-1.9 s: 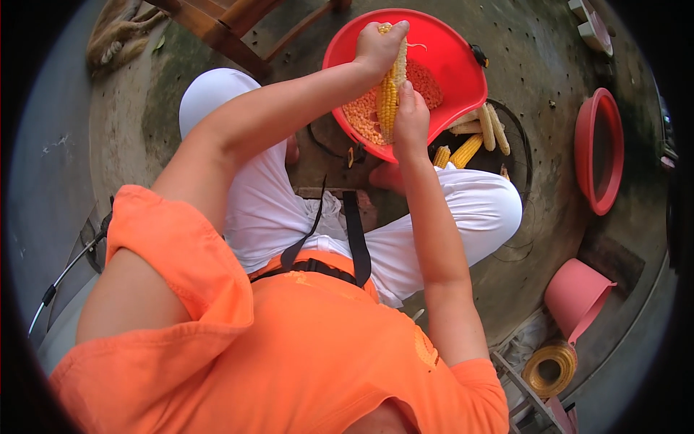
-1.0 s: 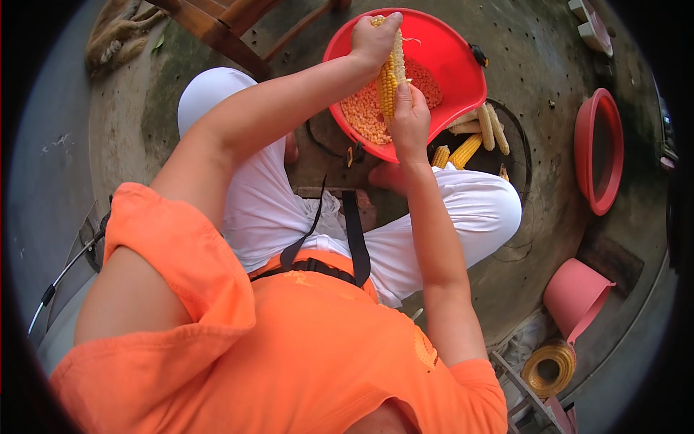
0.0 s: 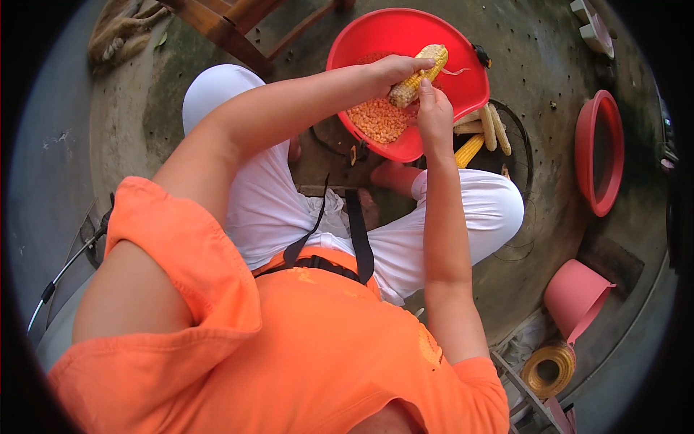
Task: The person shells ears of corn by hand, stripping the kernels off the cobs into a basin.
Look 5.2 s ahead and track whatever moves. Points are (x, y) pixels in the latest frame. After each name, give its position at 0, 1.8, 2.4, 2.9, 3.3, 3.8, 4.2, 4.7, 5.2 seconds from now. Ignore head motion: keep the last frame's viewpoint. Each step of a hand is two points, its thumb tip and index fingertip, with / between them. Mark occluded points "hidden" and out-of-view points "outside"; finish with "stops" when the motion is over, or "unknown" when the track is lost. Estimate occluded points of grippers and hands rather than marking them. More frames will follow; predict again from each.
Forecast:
partly shelled ear of corn: (419, 75) (436, 84) (432, 83) (438, 82) (441, 85) (441, 80) (440, 86) stops
left hand: (429, 60)/(430, 76) (429, 73)/(435, 83) (428, 67)/(430, 79) (429, 62)/(432, 79) (429, 76)/(438, 76) (431, 71)/(437, 74) (426, 60)/(436, 92) (435, 73)/(438, 93) (429, 65)/(435, 90)
right hand: (425, 79)/(410, 84) (480, 55)/(474, 58) (479, 54)/(473, 57) (483, 54)/(475, 57) (492, 55)/(483, 57) (493, 57)/(482, 59) (491, 58)/(481, 55) stops

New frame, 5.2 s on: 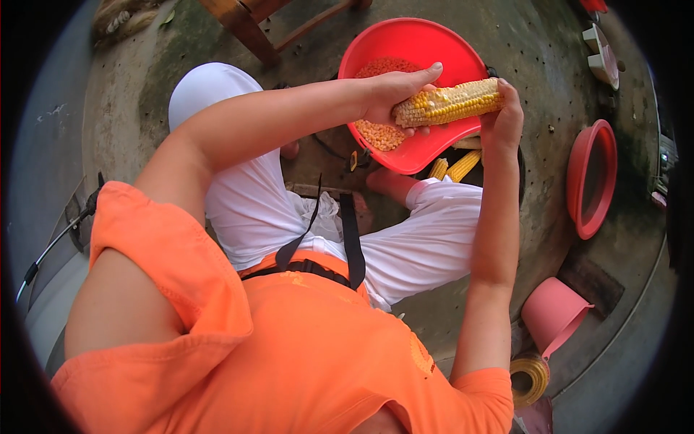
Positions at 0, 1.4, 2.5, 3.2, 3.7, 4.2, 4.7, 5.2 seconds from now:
partly shelled ear of corn: (448, 103) (454, 100) (453, 89) (432, 105) (425, 107) stops
left hand: (447, 84)/(447, 108) (443, 89)/(450, 99) (434, 33)/(444, 51) (451, 57)/(438, 71) (449, 62)/(433, 68) (445, 64)/(433, 72) (440, 58)/(430, 72) (442, 64)/(436, 70)
right hand: (504, 83)/(494, 78) (508, 85)/(498, 82) (451, 110)/(449, 106) (405, 120)/(419, 115) (402, 123)/(414, 113) (399, 120)/(419, 113) (394, 121)/(414, 115) (391, 121)/(414, 112)

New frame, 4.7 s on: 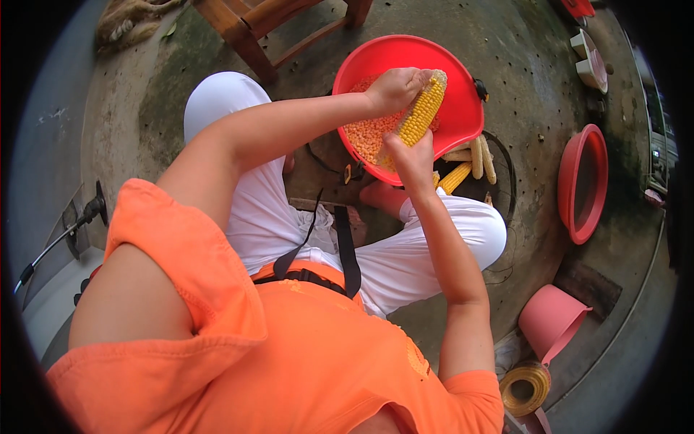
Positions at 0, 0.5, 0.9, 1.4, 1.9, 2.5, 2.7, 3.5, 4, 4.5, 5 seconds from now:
partly shelled ear of corn: (416, 118) (414, 118) (413, 125) (418, 127) (420, 117) (426, 125) (425, 121) (405, 139) (404, 142) (406, 142) (396, 128)
left hand: (430, 73)/(421, 87) (433, 78)/(426, 84) (430, 87)/(416, 93) (426, 100)/(415, 105) (436, 97)/(421, 110) (439, 85)/(435, 109) (439, 87)/(426, 97) (417, 90)/(411, 109) (417, 98)/(403, 108) (416, 103)/(406, 109) (415, 133)/(417, 127)
right hand: (387, 134)/(406, 128) (384, 134)/(406, 125) (385, 136)/(399, 129) (392, 133)/(395, 125) (391, 131)/(403, 119) (404, 142)/(409, 135) (404, 138)/(406, 132) (380, 161)/(395, 146) (378, 163)/(395, 148) (381, 154)/(391, 146) (428, 120)/(450, 129)

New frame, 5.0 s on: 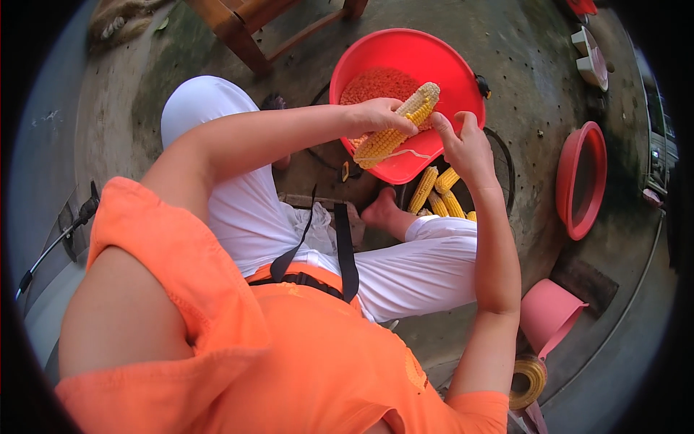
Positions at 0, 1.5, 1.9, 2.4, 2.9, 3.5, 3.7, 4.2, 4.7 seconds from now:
partly shelled ear of corn: (397, 126) (421, 128) (402, 71) (410, 99) (397, 80) (399, 76) (398, 69) (428, 101) (432, 110)
left hand: (417, 131)/(419, 124) (441, 86)/(450, 118) (410, 30)/(428, 70) (432, 59)/(443, 92) (411, 34)/(427, 78) (403, 30)/(424, 65) (409, 30)/(422, 58) (432, 76)/(434, 101) (432, 86)/(426, 103)
right hand: (431, 119)/(452, 127) (459, 88)/(461, 110) (351, 182)/(358, 179) (432, 96)/(437, 116) (360, 190)/(373, 179) (392, 134)/(398, 140) (369, 171)/(382, 157) (406, 124)/(391, 117) (397, 135)/(388, 124)

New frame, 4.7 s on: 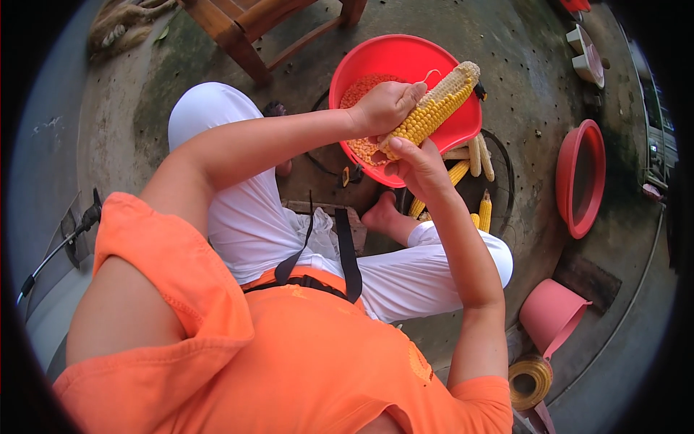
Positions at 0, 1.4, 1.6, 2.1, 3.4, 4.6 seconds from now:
partly shelled ear of corn: (427, 113) (420, 111) (425, 125) (455, 119) (452, 122) (438, 126)
left hand: (426, 89)/(421, 107) (420, 91)/(424, 110) (429, 102)/(425, 118) (435, 109)/(430, 116) (439, 107)/(433, 128) (431, 103)/(425, 128)
right hand: (394, 138)/(385, 128) (418, 122)/(402, 124) (457, 97)/(436, 99) (479, 108)/(475, 105) (480, 109)/(474, 110) (462, 108)/(456, 110)

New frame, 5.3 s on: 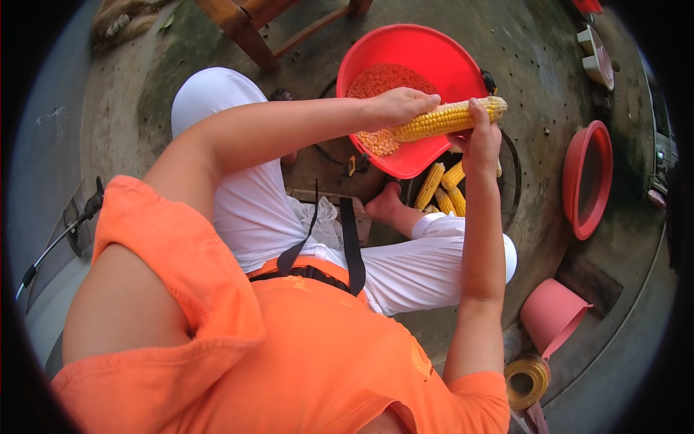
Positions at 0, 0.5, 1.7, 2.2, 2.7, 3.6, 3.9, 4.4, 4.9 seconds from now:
partly shelled ear of corn: (448, 118) (460, 115) (464, 110) (466, 118) (461, 120) (454, 128) (454, 130) (462, 127) (461, 125)
left hand: (441, 99)/(441, 117) (423, 87)/(426, 105) (418, 69)/(427, 92) (442, 87)/(434, 110) (442, 98)/(431, 120) (442, 115)/(429, 131) (442, 112)/(430, 128) (437, 100)/(430, 128) (426, 92)/(424, 118)
right hand: (474, 102)/(467, 104) (489, 103)/(481, 103) (497, 109)/(485, 104) (497, 112)/(488, 109) (491, 108)/(483, 107) (502, 107)/(490, 109) (502, 109)/(490, 112) (515, 114)/(501, 117) (520, 116)/(509, 115)

